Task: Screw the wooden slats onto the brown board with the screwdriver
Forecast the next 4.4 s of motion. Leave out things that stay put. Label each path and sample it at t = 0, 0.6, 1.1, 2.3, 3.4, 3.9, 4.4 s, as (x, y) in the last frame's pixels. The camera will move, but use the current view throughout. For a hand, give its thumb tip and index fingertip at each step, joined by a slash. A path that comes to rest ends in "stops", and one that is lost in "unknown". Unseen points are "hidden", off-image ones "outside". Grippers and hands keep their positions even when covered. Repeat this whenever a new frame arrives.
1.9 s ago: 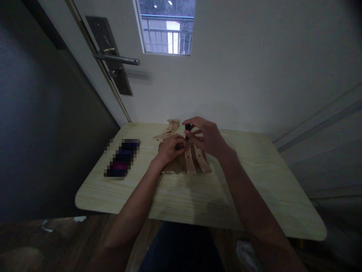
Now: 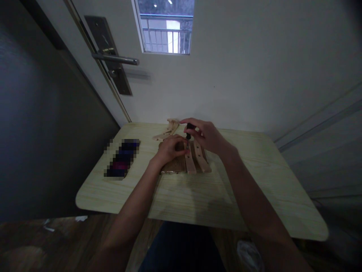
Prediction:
right hand: (185, 130)/(179, 124) (184, 130)/(178, 123) (182, 133)/(184, 126) (188, 131)/(185, 126) (183, 133)/(187, 129) (188, 134)/(181, 125) (183, 134)/(182, 124)

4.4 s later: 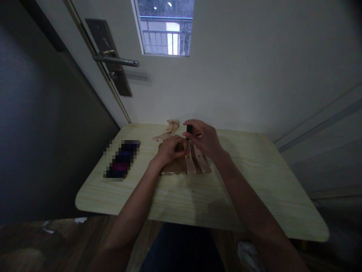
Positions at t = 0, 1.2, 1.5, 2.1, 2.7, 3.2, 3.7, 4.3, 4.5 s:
right hand: (182, 135)/(182, 125) (182, 135)/(185, 128) (183, 133)/(183, 127) (182, 136)/(187, 129) (185, 139)/(191, 128) (186, 132)/(180, 124) (183, 138)/(187, 127) (185, 139)/(188, 131) (183, 136)/(186, 128)

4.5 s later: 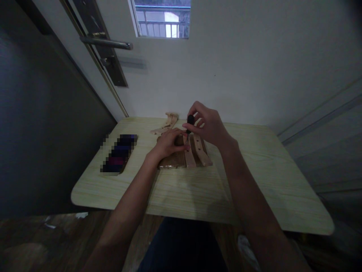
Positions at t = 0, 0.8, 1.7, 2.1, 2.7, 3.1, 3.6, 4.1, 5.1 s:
left hand: (188, 148)/(186, 137) (189, 148)/(186, 138) (189, 148)/(186, 137) (189, 148)/(186, 136) (189, 149)/(186, 139) (189, 149)/(186, 139) (189, 149)/(186, 139) (189, 150)/(186, 137) (186, 166)/(189, 137)
right hand: (182, 126)/(185, 118) (190, 126)/(184, 119) (189, 124)/(182, 115) (179, 133)/(187, 123) (186, 126)/(178, 117) (182, 131)/(182, 121) (182, 126)/(186, 118) (183, 132)/(177, 124) (184, 129)/(179, 122)

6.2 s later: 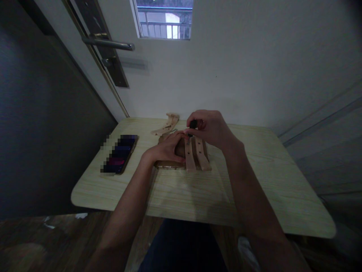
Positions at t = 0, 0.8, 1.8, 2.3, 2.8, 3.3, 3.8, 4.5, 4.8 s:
left hand: (185, 162)/(188, 140) (190, 155)/(187, 142) (189, 155)/(187, 141) (190, 154)/(188, 137) (190, 154)/(187, 141) (189, 154)/(187, 139) (190, 155)/(187, 141) stops
right hand: (183, 131)/(190, 129) (185, 129)/(182, 126) (195, 131)/(181, 126) (181, 134)/(180, 125) (176, 128)/(183, 128) (180, 131)/(188, 127) (185, 128)/(182, 126) (182, 131)/(186, 123) (182, 129)/(184, 126)

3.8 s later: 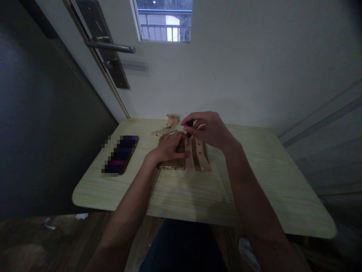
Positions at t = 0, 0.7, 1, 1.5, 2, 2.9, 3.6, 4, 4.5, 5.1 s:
short black screwdriver: (189, 128) (188, 127) (190, 128) (189, 128) (190, 130) (191, 130) (187, 130) (190, 130) (188, 136) (188, 130)
right hand: (185, 129)/(182, 126) (182, 131)/(186, 123) (182, 130)/(184, 126) (176, 129)/(182, 127) (189, 135)/(183, 131) (188, 133)/(184, 127) (182, 134)/(178, 130) (178, 135)/(187, 132) (182, 125)/(186, 134) (188, 127)/(183, 126)

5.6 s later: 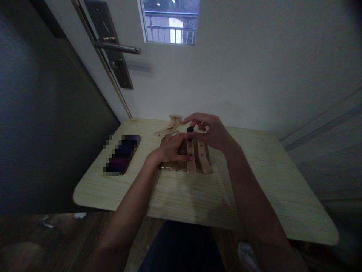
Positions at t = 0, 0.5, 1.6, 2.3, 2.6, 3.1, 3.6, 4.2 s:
right hand: (183, 136)/(184, 127) (182, 131)/(189, 129) (182, 136)/(187, 131) (181, 134)/(193, 130) (186, 136)/(182, 128) (181, 135)/(189, 127) (189, 136)/(187, 134) (184, 138)/(181, 130)

